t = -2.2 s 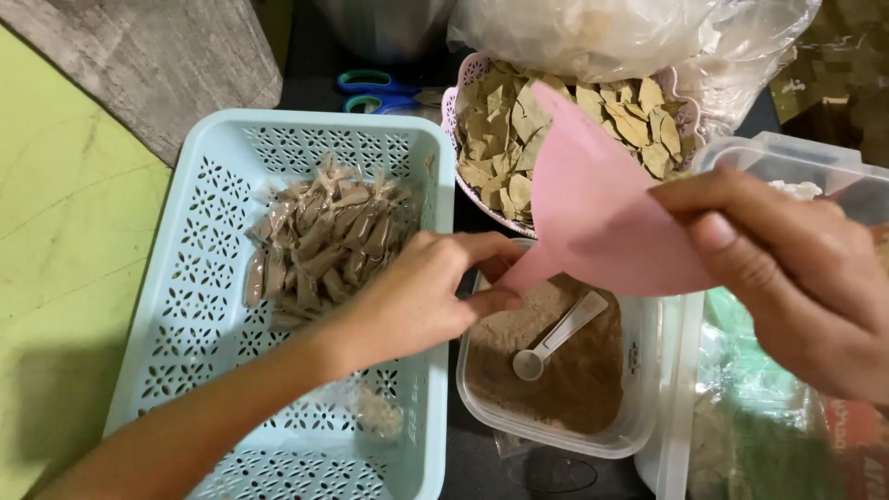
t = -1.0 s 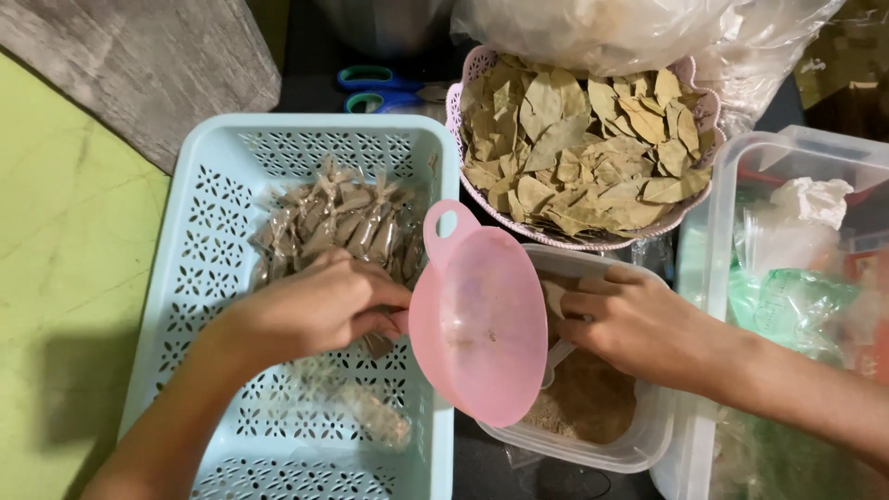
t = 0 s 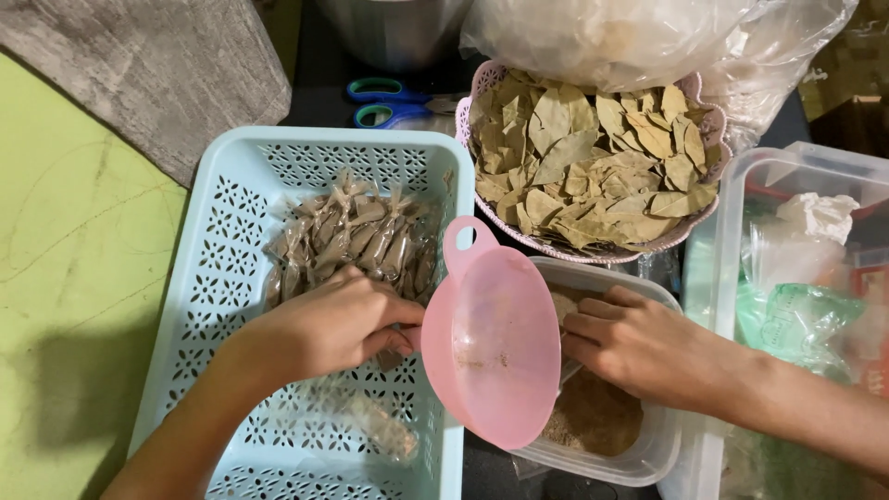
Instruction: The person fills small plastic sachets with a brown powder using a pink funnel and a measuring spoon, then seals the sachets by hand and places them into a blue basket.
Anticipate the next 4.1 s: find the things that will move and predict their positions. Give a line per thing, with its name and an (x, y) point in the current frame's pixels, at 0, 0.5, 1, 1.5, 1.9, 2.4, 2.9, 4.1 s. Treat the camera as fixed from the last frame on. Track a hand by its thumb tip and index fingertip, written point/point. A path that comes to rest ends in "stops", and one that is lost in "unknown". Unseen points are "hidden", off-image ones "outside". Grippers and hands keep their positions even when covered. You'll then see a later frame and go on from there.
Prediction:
pink plastic funnel: (490, 342) (490, 338) (486, 334) (487, 340) (481, 339) (476, 354) (471, 351) (465, 354)
white measuring spoon: (569, 369) hidden hidden hidden hidden (607, 365) (612, 378) (626, 327)
left hand: (405, 348)/(429, 344) (402, 355)/(427, 354) (395, 351)/(428, 349) (383, 359)/(433, 335) (408, 360)/(421, 348) (394, 360)/(429, 351) (393, 360)/(419, 350) (411, 353)/(384, 370)
right hand: (572, 355)/(578, 350) (625, 331)/(569, 319) (597, 356)/(561, 353) (639, 332)/(613, 327) (578, 342)/(580, 348) (653, 353)/(621, 350) (655, 352)/(626, 368) (638, 332)/(619, 318)

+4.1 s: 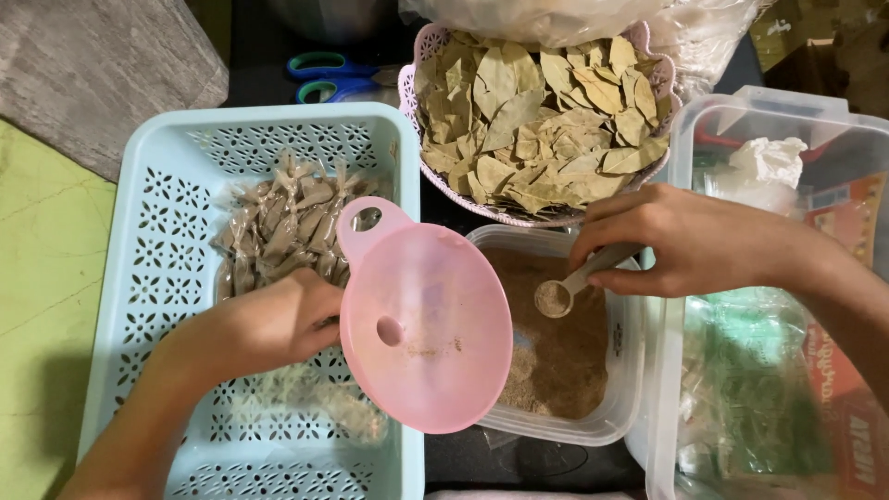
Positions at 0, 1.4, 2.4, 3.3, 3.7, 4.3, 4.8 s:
white measuring spoon: (581, 279) (422, 293) (545, 344) (588, 296) (599, 316) (554, 268) (412, 291)
left hand: (369, 327)/(343, 347) (359, 336)/(360, 348) (351, 335)/(338, 349) (354, 338)/(329, 354) (351, 336)/(347, 351) (348, 329)/(343, 341) (357, 332)/(334, 352)
right hand: (592, 283)/(575, 271) (465, 269)/(459, 273) (581, 322)/(544, 329) (609, 290)/(579, 287) (615, 312)/(592, 307) (590, 270)/(558, 249) (452, 286)/(431, 284)

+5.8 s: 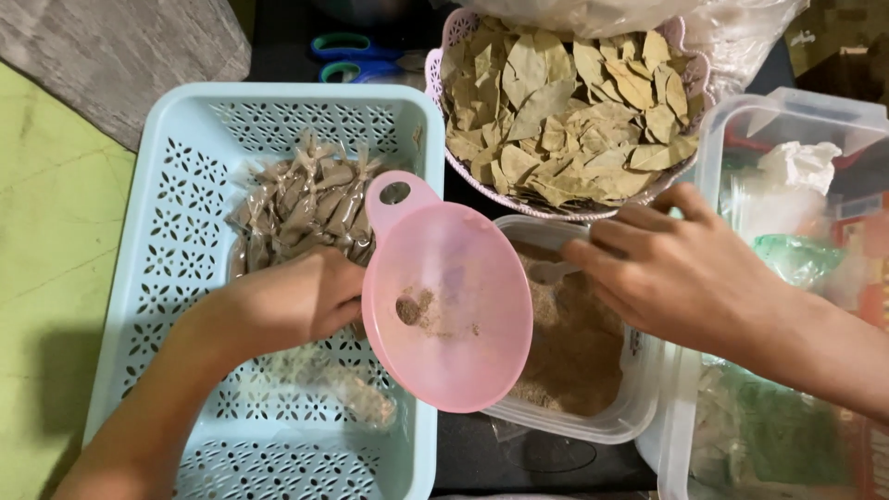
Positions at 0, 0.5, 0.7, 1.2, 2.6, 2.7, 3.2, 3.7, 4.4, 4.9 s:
white measuring spoon: (563, 268) (571, 325) (594, 341) (601, 307) (435, 300) (458, 298) (434, 293) (427, 305) (415, 321) (561, 316)
left hand: (365, 308)/(341, 322) (376, 305)/(339, 316) (372, 305)/(336, 316) (370, 308)/(337, 332) (360, 310)/(346, 326) (359, 314)/(352, 329) (372, 306)/(345, 325) (362, 308)/(337, 324) (357, 310)/(338, 333) (375, 329)/(385, 336)
right hand: (587, 278)/(574, 253) (618, 320)/(566, 306) (622, 326)/(591, 330) (661, 266)/(588, 294) (475, 286)/(463, 283) (506, 259)/(493, 269) (491, 304)/(461, 276) (508, 305)/(467, 278) (502, 325)/(461, 310) (616, 307)/(583, 296)

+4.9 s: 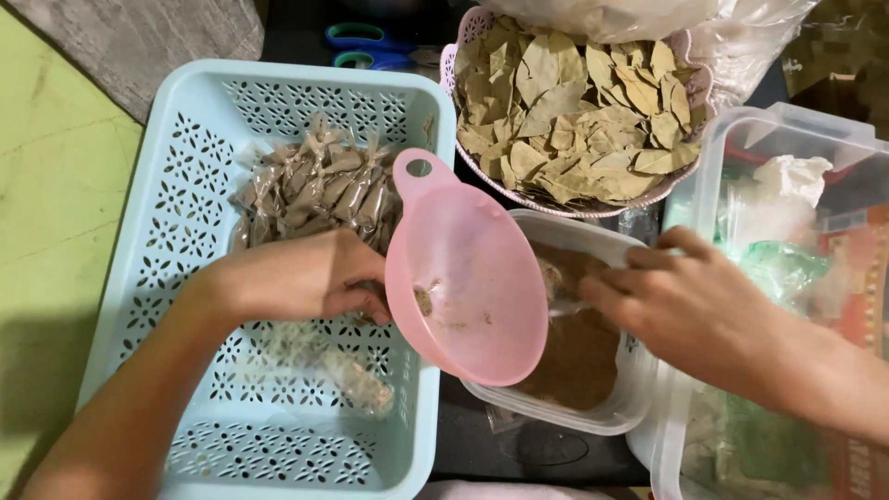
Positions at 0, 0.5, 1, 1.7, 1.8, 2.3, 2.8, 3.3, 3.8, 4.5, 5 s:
pink plastic funnel: (465, 279) (599, 200) (543, 137) (524, 124) (520, 119) (512, 124) (518, 128) (562, 147) (562, 152) (592, 166) (608, 188)
white measuring spoon: (572, 306) (572, 325) stops
small clear plastic sachet: hidden hidden (548, 285) (534, 278) (535, 282) (534, 270) (545, 273) (547, 277) (544, 284) (548, 290) (547, 302)
left hand: (385, 312)/(395, 320) (510, 327)/(509, 317) (555, 241)/(557, 218) (545, 235)/(549, 217) (542, 228)/(547, 214) (547, 233)/(550, 212) (550, 233)/(546, 211) (553, 253)/(553, 227) (563, 251)/(559, 229) (558, 267)/(551, 248) (553, 283)/(548, 263)
right hand: (619, 303)/(588, 292) (573, 332)/(554, 291) (567, 292)/(547, 191) (553, 302)/(551, 191) (556, 291)/(551, 194) (550, 295)/(542, 214) (599, 221)/(562, 175) (606, 226)/(555, 214) (610, 220)/(575, 175) (615, 214)/(560, 195) (598, 197)/(546, 191)

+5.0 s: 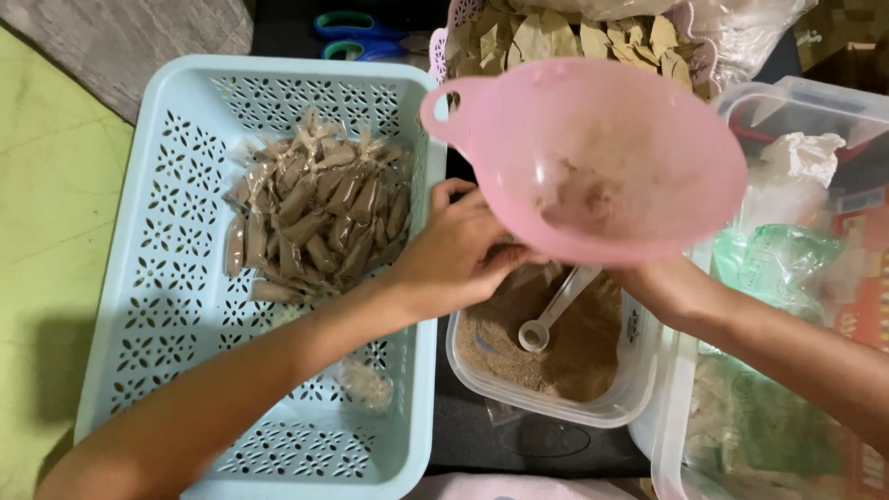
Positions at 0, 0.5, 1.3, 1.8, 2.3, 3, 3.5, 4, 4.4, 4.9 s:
pink plastic funnel: (594, 161) (572, 131) (576, 136) (562, 121) (561, 119) (550, 118) (567, 134) (536, 114) (591, 127) (615, 211)
small clear plastic sachet: (535, 281) (535, 267) (535, 270) (536, 272) (532, 276) (537, 268) (536, 272) (531, 275) (547, 272) (593, 305)
left hand: (541, 261)/(536, 241) (546, 242)/(535, 223) (549, 247)/(532, 235) (547, 236)/(530, 220) (548, 241)/(537, 224) (539, 241)/(543, 221) (548, 245)/(540, 225) (546, 235)/(540, 214) (543, 248)/(541, 221) (536, 287)/(534, 256)
right hand: (584, 170)/(533, 167) (594, 185)/(543, 181) (593, 188)/(542, 189) (569, 191)/(552, 173) (544, 277)/(526, 176) (563, 231)/(543, 160) (543, 277)/(526, 185) (532, 303)/(509, 190) (546, 303)/(539, 310) (632, 326)/(632, 309)

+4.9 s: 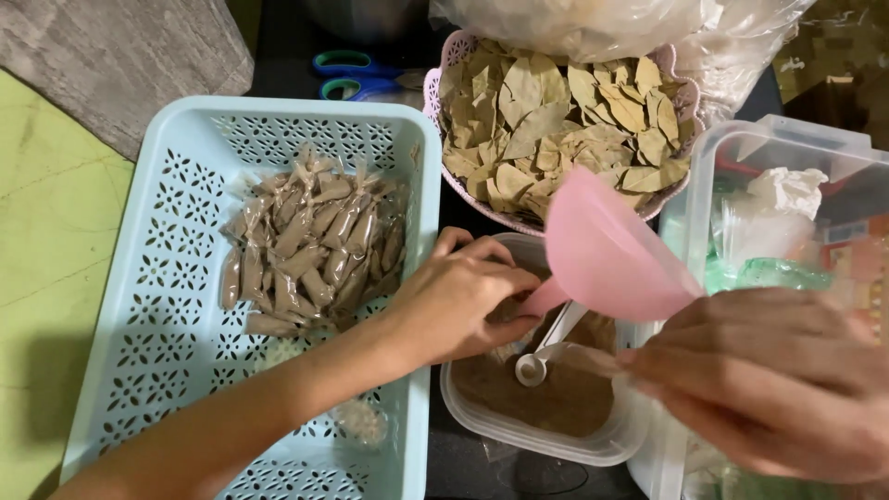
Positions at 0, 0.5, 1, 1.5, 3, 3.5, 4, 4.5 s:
pink plastic funnel: (607, 257) (576, 315) (553, 352) stops
small clear plastic sachet: (586, 360) (548, 380) (497, 260) (524, 254) (541, 267) (543, 268) (525, 265) (509, 281)
left hand: (532, 329)/(529, 297) (499, 267)/(526, 292) (506, 254)/(530, 238) (520, 264)/(530, 245) (536, 292)/(547, 258) (528, 303)/(550, 256) (525, 288)/(518, 269) (517, 292)/(513, 282)
right hand: (626, 382)/(625, 366) (601, 362)/(602, 364) (521, 241)/(526, 246) (544, 248)/(534, 229) (558, 255)/(559, 243) (569, 245)/(571, 231) (549, 264)/(538, 227) (528, 296)/(512, 273)

